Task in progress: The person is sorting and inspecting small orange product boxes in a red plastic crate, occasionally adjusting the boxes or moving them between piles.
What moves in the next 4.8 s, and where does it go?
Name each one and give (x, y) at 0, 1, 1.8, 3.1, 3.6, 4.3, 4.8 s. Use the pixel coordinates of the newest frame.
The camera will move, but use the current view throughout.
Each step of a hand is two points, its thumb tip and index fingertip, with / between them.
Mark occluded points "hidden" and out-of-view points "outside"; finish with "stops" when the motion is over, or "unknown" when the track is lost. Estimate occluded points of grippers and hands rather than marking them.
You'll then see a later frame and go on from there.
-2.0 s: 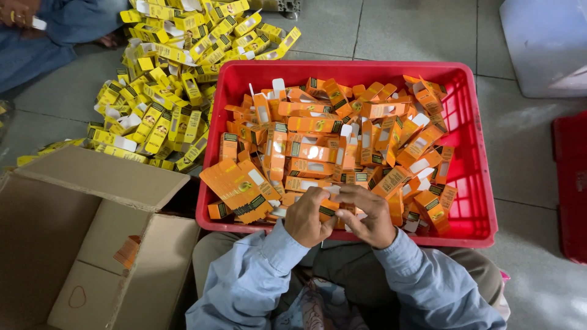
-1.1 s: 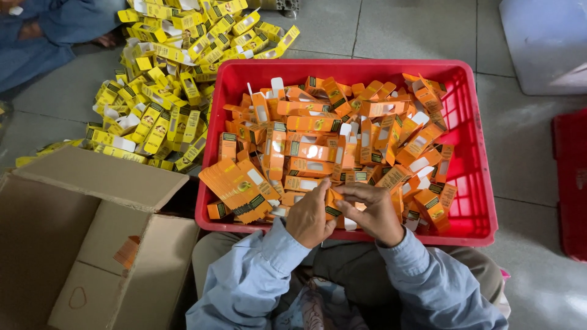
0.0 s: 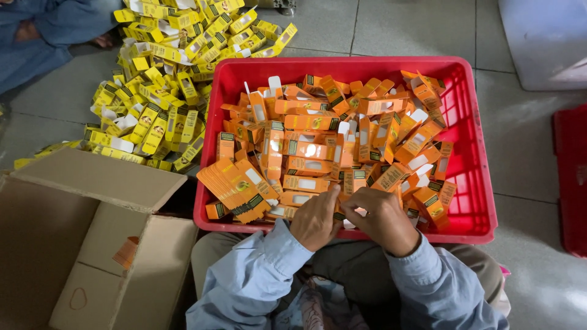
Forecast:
small orange product box: (338, 207) (323, 205) (303, 202) (319, 200) (378, 123) (349, 113) (349, 113)
small orange product box: (249, 183) (249, 183) (249, 183) (249, 183) (250, 182) (260, 182) (326, 186)
left hand: (342, 216)/(339, 184) (336, 204)/(327, 185) (292, 185)/(310, 180) (301, 179)/(323, 176) (241, 154)/(222, 139) (258, 169)/(241, 162) (334, 202)/(320, 201)
right hand: (348, 203)/(349, 213) (335, 208)/(324, 195) (314, 216)/(315, 202) (323, 203)/(338, 215) (370, 143)/(390, 146) (301, 210)/(314, 178) (322, 201)/(325, 208)

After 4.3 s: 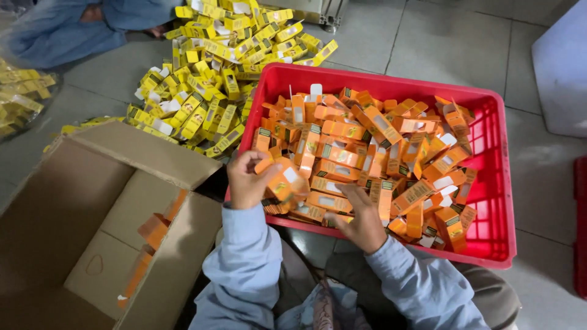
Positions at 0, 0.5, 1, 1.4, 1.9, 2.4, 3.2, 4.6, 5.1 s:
small orange product box: (283, 179) (347, 190) (359, 199) (349, 207) (359, 195) (361, 200) (364, 214) stops
left hand: (281, 167)/(266, 159) (354, 206)/(340, 204) (342, 226)/(359, 179) (366, 211)/(361, 204) (364, 215)/(346, 177) (370, 226)/(352, 177) (373, 234)/(355, 192) (349, 214)/(374, 227) (351, 216)/(374, 222)
right hand: (321, 210)/(336, 181) (340, 205)/(342, 212) (358, 217)/(359, 189) (382, 229)/(375, 185) (357, 203)/(386, 179) (364, 208)/(390, 169) (365, 221)/(384, 201) (381, 228)/(373, 228) (376, 225)/(377, 224)

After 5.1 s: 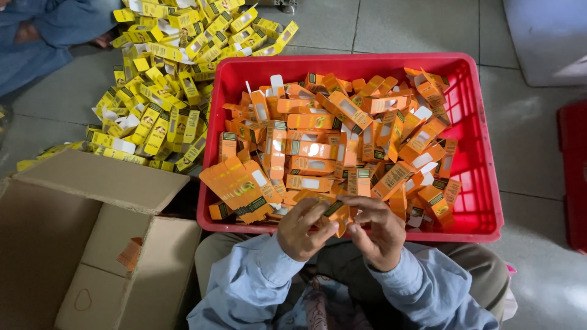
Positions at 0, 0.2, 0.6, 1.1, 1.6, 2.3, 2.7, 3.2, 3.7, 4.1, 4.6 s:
small orange product box: (335, 214) (338, 214) (334, 212) (331, 207) (329, 207) (323, 207) (317, 203) (315, 198) (315, 202) (315, 205) (336, 201)
left hand: (325, 216)/(347, 221) (328, 221)/(351, 222) (322, 215)/(341, 217) (323, 213)/(345, 215) (323, 213)/(346, 218) (316, 218)/(345, 226) (316, 223)/(349, 232) (313, 222)/(347, 233) (321, 223)/(341, 229) (317, 212)/(327, 209) (335, 202)/(333, 184)
right hand: (351, 222)/(353, 221) (348, 222)/(346, 219) (334, 228)/(335, 216) (353, 219)/(354, 215) (341, 225)/(348, 213) (351, 230)/(353, 224) (350, 236)/(350, 232) (348, 229)/(342, 225) (341, 231)/(359, 204) (326, 228)/(335, 210) (342, 217)/(352, 203)

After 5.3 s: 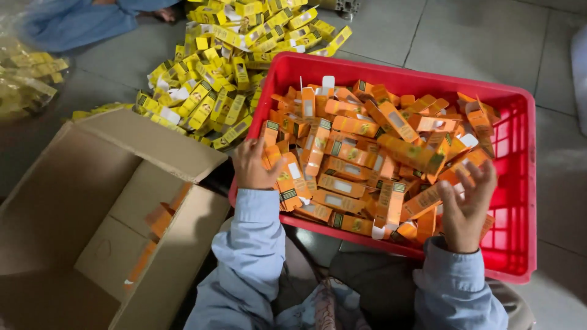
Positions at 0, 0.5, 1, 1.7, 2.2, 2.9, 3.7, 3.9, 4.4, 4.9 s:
small orange product box: (410, 154) (419, 143) stops
small orange product box: (287, 178) (285, 172) (354, 193) (371, 209) (369, 215) (363, 217) (364, 224) (365, 226) (368, 226) (361, 226)
left hand: (283, 159)/(263, 137) (283, 154)/(268, 144) (368, 218)/(355, 173) (361, 241)/(387, 197) (390, 238)/(377, 200) (365, 221)/(359, 191) (372, 226)/(372, 200) (376, 232)/(369, 203) (372, 230)/(372, 213) (372, 237)/(363, 223)
right hand: (441, 187)/(484, 161) (371, 198)/(391, 172) (344, 224)/(356, 200) (376, 236)/(372, 203) (371, 240)/(377, 201) (362, 225)/(371, 210) (363, 231)/(369, 220) (364, 233)/(370, 221) (365, 238)/(369, 219) (376, 234)/(380, 230)

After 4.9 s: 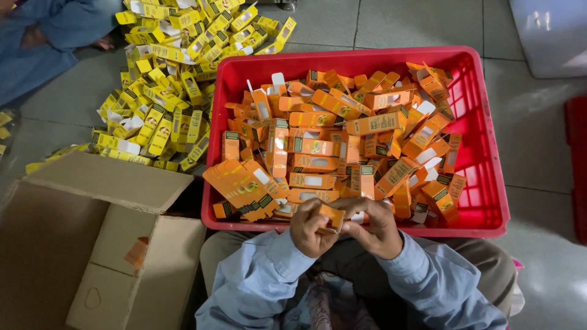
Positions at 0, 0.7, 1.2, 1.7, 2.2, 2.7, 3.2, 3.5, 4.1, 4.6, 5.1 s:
small orange product box: (330, 218) (333, 212) (334, 219) (328, 220) (329, 219) (330, 222) (330, 223) (332, 224) (314, 213) (309, 209) (305, 208)
left hand: (341, 227)/(329, 216) (338, 225)/(333, 210) (338, 227)/(337, 226) (322, 226)/(325, 222) (327, 224)/(333, 225) (333, 233)/(335, 231) (321, 217)/(331, 230) (312, 220)/(341, 229) (319, 227)/(337, 233) stops
right hand: (342, 225)/(346, 219) (344, 210)/(351, 208) (342, 219)/(352, 214) (354, 232)/(333, 215) (345, 225)/(334, 214) (346, 231)/(334, 228) (339, 232)/(332, 221) (336, 239)/(333, 216) (345, 233)/(341, 231) (341, 230)/(340, 231) (337, 227)/(333, 207)

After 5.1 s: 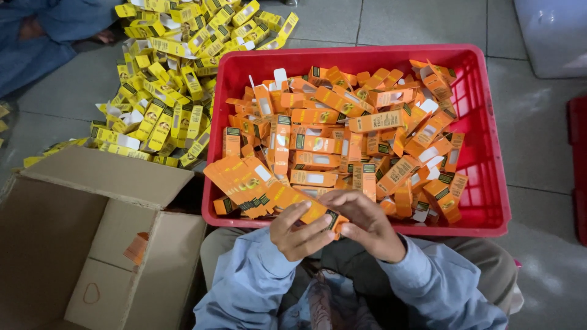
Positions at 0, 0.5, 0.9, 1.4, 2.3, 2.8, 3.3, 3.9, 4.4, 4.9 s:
small orange product box: (307, 207) (304, 212) (303, 211) (311, 195) (321, 187) (345, 215) (374, 145) stops
small orange product box: (257, 179) (257, 179) (257, 179) (257, 179) (257, 179) (257, 179) (257, 184) (322, 206) (333, 196) (352, 194)
left hand: (320, 226)/(341, 233) (322, 233)/(340, 236) (316, 223)/(337, 231) (297, 172)/(298, 174) (293, 169)/(310, 178) (321, 189)/(334, 193) (248, 189)/(227, 158) (314, 208)/(301, 208) (334, 201)/(329, 212) (328, 214)/(338, 180)
right hand: (339, 227)/(336, 207) (337, 226)/(330, 212) (338, 219)/(331, 210) (354, 194)/(346, 184) (334, 214)/(320, 205) (342, 219)/(339, 193) (382, 166)/(417, 136) (313, 221)/(339, 174) (322, 212)/(325, 216) (351, 204)/(340, 199)

